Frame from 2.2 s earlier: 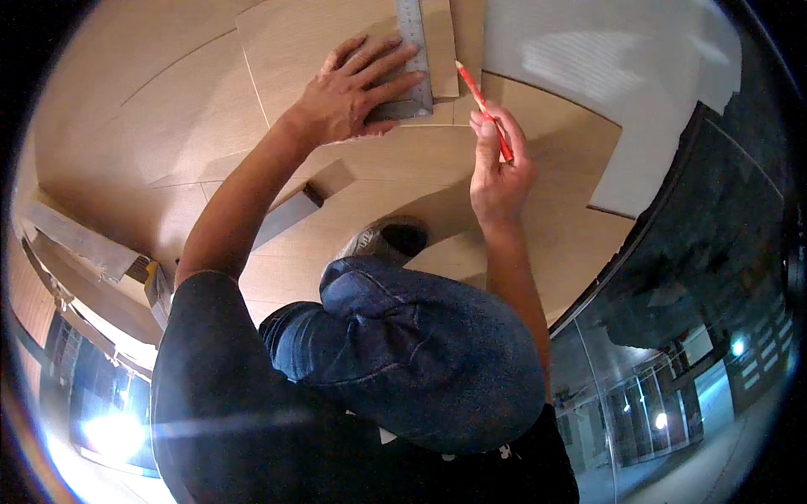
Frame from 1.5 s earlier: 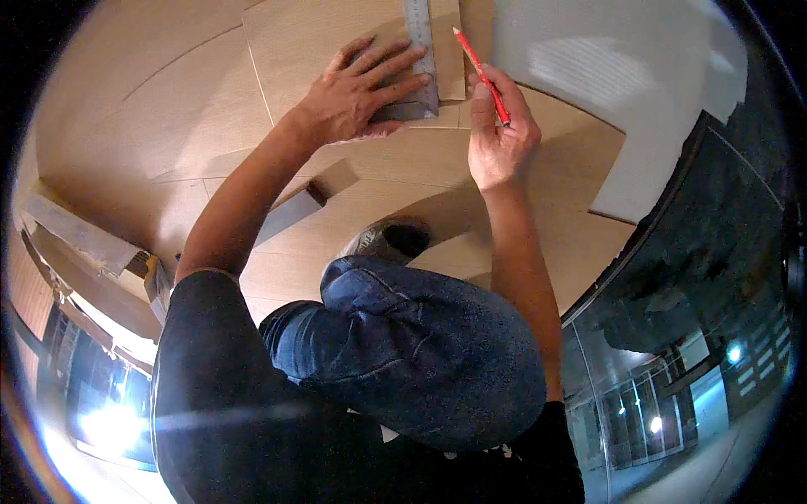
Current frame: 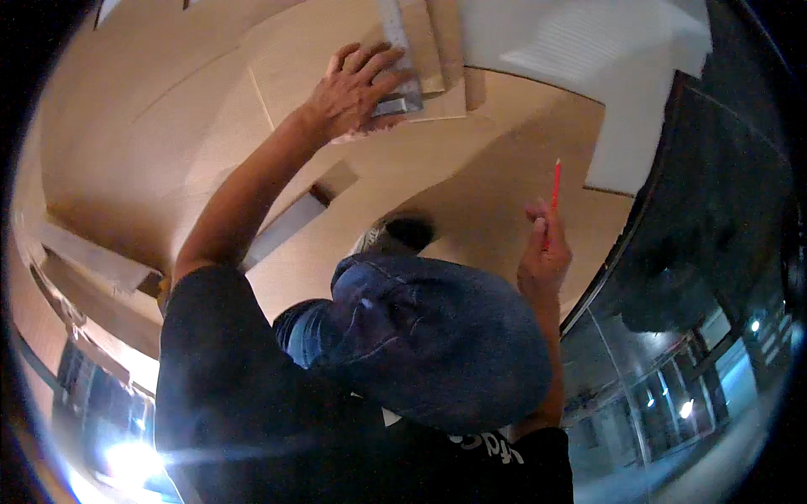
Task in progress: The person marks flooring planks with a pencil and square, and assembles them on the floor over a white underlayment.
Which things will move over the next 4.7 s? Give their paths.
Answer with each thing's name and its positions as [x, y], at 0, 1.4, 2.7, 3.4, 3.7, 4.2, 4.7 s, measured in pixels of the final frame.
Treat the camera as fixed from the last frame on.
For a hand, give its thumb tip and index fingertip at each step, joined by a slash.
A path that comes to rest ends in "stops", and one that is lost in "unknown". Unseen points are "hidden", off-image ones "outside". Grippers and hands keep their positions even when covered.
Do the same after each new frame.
red pencil: [554, 204] [587, 237] hidden hidden hidden hidden hidden
metal try square: [402, 66] [192, 168] stops
long wood-look flooring plank: hidden hidden [141, 292] [116, 213] [145, 196] [208, 174] [246, 25]
left hand: [400, 117]/[418, 72] [311, 225]/[299, 199] [163, 281]/[169, 303] [190, 231]/[207, 217] [169, 241]/[180, 209] [107, 200]/[115, 163] [95, 178]/[104, 148]
right hand: [525, 223]/[534, 201] [547, 238]/[571, 218] [604, 174]/[611, 163] [211, 168]/[231, 156] [258, 130]/[278, 117] [446, 101]/[458, 62] [665, 177]/[632, 156]

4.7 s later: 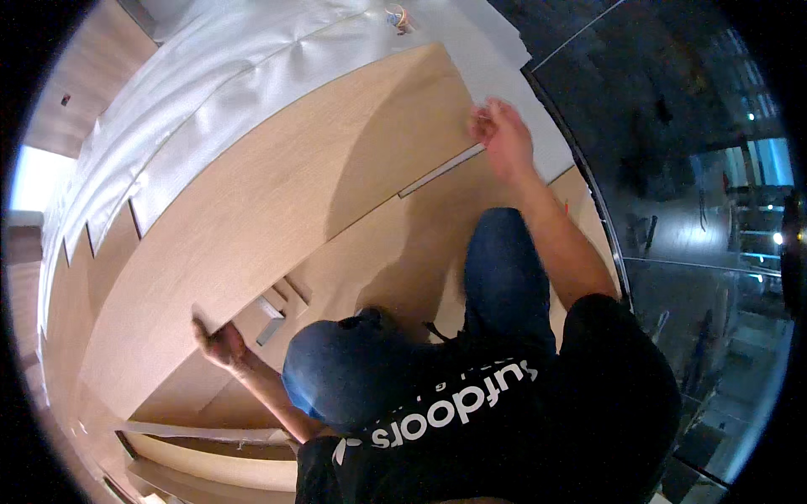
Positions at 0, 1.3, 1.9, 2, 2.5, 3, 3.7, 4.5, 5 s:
red pencil: hidden [555, 204] [555, 204] [555, 204] [555, 204] [552, 202] [548, 200] [356, 138] [230, 141]
long wood-look flooring plank: [265, 208] [340, 148] [361, 123] [366, 125] [359, 122] [375, 119] [347, 128] [315, 137] [268, 167]
left hand: [191, 328]/[193, 308] [198, 298]/[204, 290] [213, 251]/[222, 249] [223, 246]/[232, 245] [222, 251]/[230, 253] [239, 254]/[238, 263] [196, 274]/[192, 282] [206, 261]/[202, 264] [212, 254]/[208, 262]
right hand: [484, 111]/[467, 123] [428, 127]/[418, 126] [432, 106]/[427, 105] [442, 109]/[436, 109] [435, 104]/[430, 113] [584, 199]/[594, 195] [542, 233]/[551, 235] [429, 154]/[426, 142] [221, 146]/[225, 147]

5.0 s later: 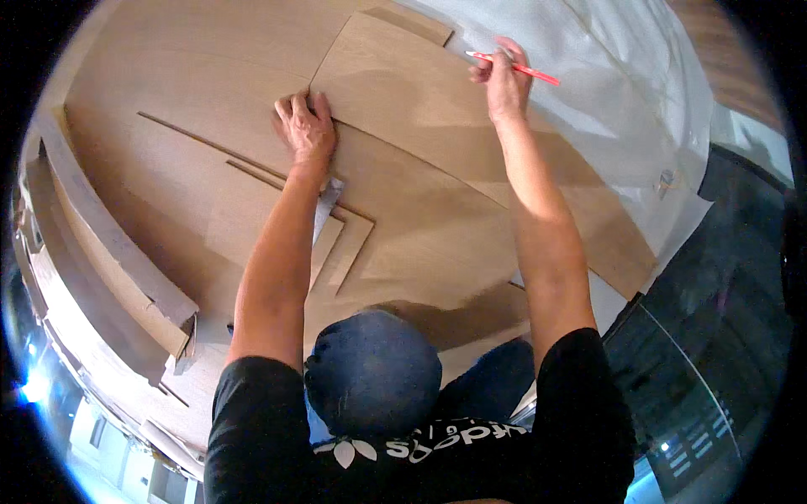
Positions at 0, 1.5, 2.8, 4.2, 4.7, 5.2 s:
red pencil: [513, 68] [479, 54] [464, 166] [464, 236] [465, 232] [465, 229]
metal try square: [324, 210] [324, 210] [324, 210] [387, 135] stops
left hand: [322, 96]/[305, 92] [318, 102]/[302, 96] [331, 91]/[312, 86] [333, 171]/[341, 153] [357, 181]/[397, 138] [351, 183]/[391, 135]
right hand: [492, 45]/[488, 47] [453, 54]/[457, 55] [463, 132]/[475, 112] [466, 211]/[478, 197] stops

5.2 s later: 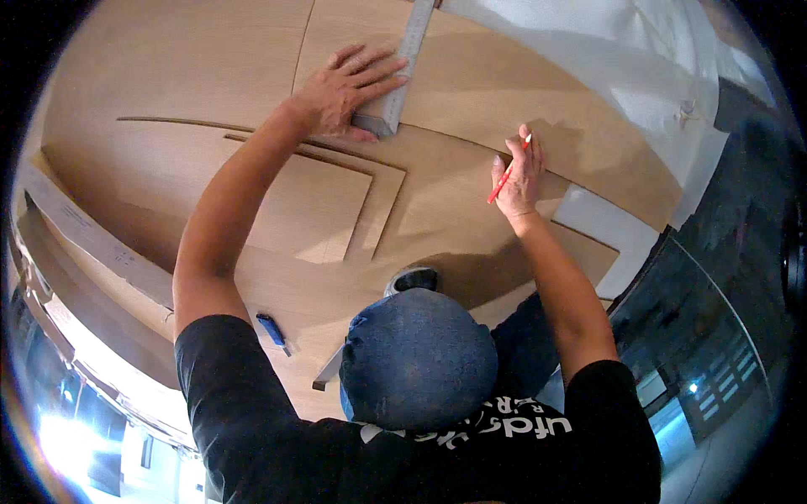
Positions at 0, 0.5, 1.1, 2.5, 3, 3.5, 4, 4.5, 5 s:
red pencil: [508, 170] [467, 57] [445, 47] hidden [417, 284] stops
long wood-look flooring plank: [545, 107] [545, 107] [545, 107] [545, 107] [545, 107] [545, 107] [545, 107] [581, 139] [581, 298]
short wood-look plank offcut: [300, 199] [300, 199] [300, 199] [282, 207] [354, 233] [617, 156] [612, 159] [589, 144] [601, 312]
medium wood-look plank offcut: [250, 185] [250, 185] [250, 185] [234, 202] [299, 222] [582, 120] [578, 148] [551, 131] [547, 335]
left hand: [368, 137]/[407, 77] [370, 133]/[408, 78] [370, 134]/[410, 79] [283, 246]/[290, 240] [277, 249]/[286, 228] [560, 154]/[557, 152] [605, 143]/[616, 111] [603, 127]/[586, 98] [614, 295]/[610, 246]
right hand: [499, 159]/[511, 140] [446, 49]/[452, 31] [433, 46]/[433, 25] [323, 180]/[357, 144] [404, 213]/[438, 194] [572, 247]/[580, 254] [555, 243]/[574, 249] [560, 236]/[578, 243] [581, 329]/[565, 298]

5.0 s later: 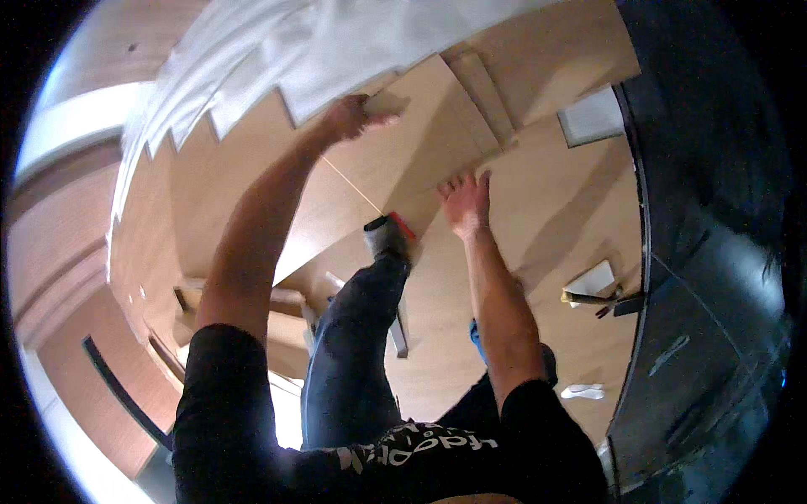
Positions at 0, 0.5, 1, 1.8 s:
long wood-look flooring plank: [410, 145] [436, 439] outside outside
short wood-look plank offcut: [406, 139] outside hidden hidden
medium wood-look plank offcut: [359, 176] [286, 501] hidden hidden
left hand: [390, 124]/[375, 110] [341, 491]/[338, 422] outside/[392, 492] outside
right hand: [481, 167]/[457, 159] outside/[390, 476] unknown

